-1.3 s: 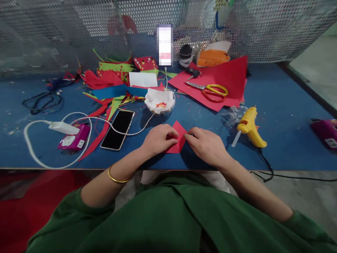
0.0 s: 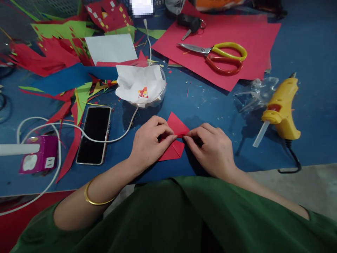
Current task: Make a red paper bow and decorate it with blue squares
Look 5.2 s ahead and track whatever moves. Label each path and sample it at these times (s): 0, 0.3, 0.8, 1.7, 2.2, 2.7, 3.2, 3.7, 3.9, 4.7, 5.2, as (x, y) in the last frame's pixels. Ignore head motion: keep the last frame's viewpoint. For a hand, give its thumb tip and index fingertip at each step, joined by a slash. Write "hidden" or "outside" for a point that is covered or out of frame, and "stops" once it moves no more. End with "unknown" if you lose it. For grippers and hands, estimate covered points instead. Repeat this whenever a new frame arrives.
left hand: (176, 135)/(173, 137) (176, 135)/(172, 137) (173, 134)/(172, 137) (174, 134)/(171, 137) (176, 141)/(182, 138) (177, 152)/(180, 137) (169, 149)/(167, 134) (176, 154)/(175, 140) (180, 155)/(178, 137) (177, 154)/(176, 138) (184, 161)/(176, 133)
right hand: (186, 135)/(188, 138) (195, 134)/(192, 137) (188, 133)/(188, 137) (187, 133)/(190, 138) (187, 134)/(189, 137) (191, 154)/(184, 137) (189, 157)/(183, 138) (189, 156)/(183, 139) (188, 156)/(182, 139) (189, 161)/(184, 140) (193, 158)/(183, 141)

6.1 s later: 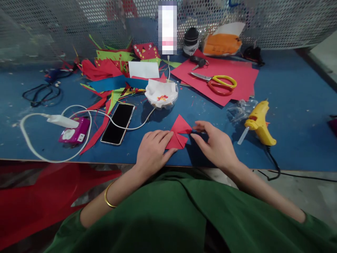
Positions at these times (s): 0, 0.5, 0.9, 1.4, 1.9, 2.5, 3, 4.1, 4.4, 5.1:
folded red paper piece: (179, 134) (178, 134) (179, 134) (186, 125) (192, 124) (190, 129) (182, 128) stops
left hand: (177, 148)/(173, 134) (176, 136)/(172, 128) (177, 131)/(173, 129) (180, 125)/(186, 121) (182, 130)/(184, 125) (178, 133)/(178, 134) (177, 136)/(176, 138) (175, 132)/(174, 135) (173, 135)/(171, 133) (172, 132)/(172, 135)
right hand: (192, 135)/(193, 125) (182, 132)/(186, 123) (182, 133)/(187, 124) (188, 127)/(193, 108) (197, 124)/(203, 112) (198, 131)/(204, 117) (191, 127)/(190, 133) (185, 129)/(183, 132) stops

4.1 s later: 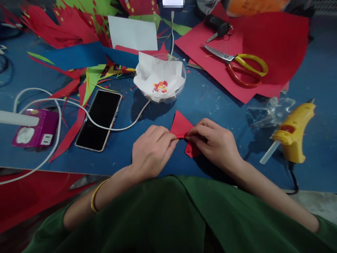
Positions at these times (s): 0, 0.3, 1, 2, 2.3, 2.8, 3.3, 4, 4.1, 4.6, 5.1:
left hand: (176, 139)/(175, 141) (174, 141)/(171, 138) (172, 136)/(172, 140) (172, 136)/(172, 140) (163, 130)/(167, 136) (174, 135)/(171, 141) (175, 136)/(176, 135) (179, 137)/(176, 139) (178, 137)/(175, 140) (176, 137)/(174, 142) (175, 135)/(172, 141)

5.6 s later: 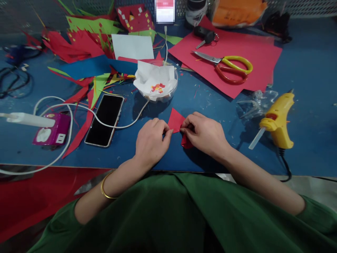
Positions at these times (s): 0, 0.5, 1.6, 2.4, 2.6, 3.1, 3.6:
folded red paper piece: (179, 126) (179, 126) (181, 127) (181, 127) (180, 127) (181, 128) (184, 134)
left hand: (169, 129)/(167, 134) (181, 147)/(180, 132) (187, 155)/(182, 131) (181, 156)/(174, 134) (177, 152)/(172, 136) (173, 130)/(167, 128) (173, 130)/(170, 129)
right hand: (184, 129)/(184, 129) (183, 128)/(184, 129) (195, 139)/(184, 128) (193, 140)/(182, 129) (193, 139)/(181, 130) (196, 138)/(182, 127) (188, 128)/(189, 125)

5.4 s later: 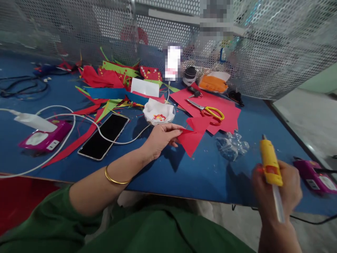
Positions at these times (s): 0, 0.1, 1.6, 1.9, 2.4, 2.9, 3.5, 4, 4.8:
folded red paper piece: (193, 134) (192, 132) (185, 135) stops
yellow hot glue gun: (270, 163) (290, 159) (205, 149) (205, 148) stops
right hand: (240, 168)/(237, 159) (231, 166)/(227, 153) (196, 151)/(201, 149) (196, 151)/(201, 148) (197, 151)/(202, 152) (196, 149)/(203, 152) (197, 150)/(205, 153) stops

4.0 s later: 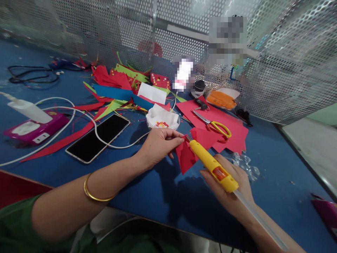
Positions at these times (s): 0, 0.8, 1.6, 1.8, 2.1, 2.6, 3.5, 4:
folded red paper piece: (191, 148) (190, 148) (190, 145) (190, 143) (193, 144) (195, 148) (198, 157) (195, 160)
yellow hot glue gun: (213, 166) (214, 166) (217, 166) (225, 161) (250, 150) (247, 162) (258, 173) (258, 173)
left hand: (184, 140)/(186, 141) (184, 140)/(187, 141) (181, 137)/(183, 136) (180, 135)/(182, 134) (184, 137)/(184, 135) (189, 141)/(186, 139) (190, 150)/(194, 147) (188, 148)/(195, 148)
right hand: (201, 168)/(210, 174) (202, 168)/(212, 174) (204, 167)/(212, 171) (211, 166)/(213, 170) (233, 155)/(229, 151) (244, 169)/(248, 164) (201, 152)/(200, 147) (201, 156)/(197, 153)

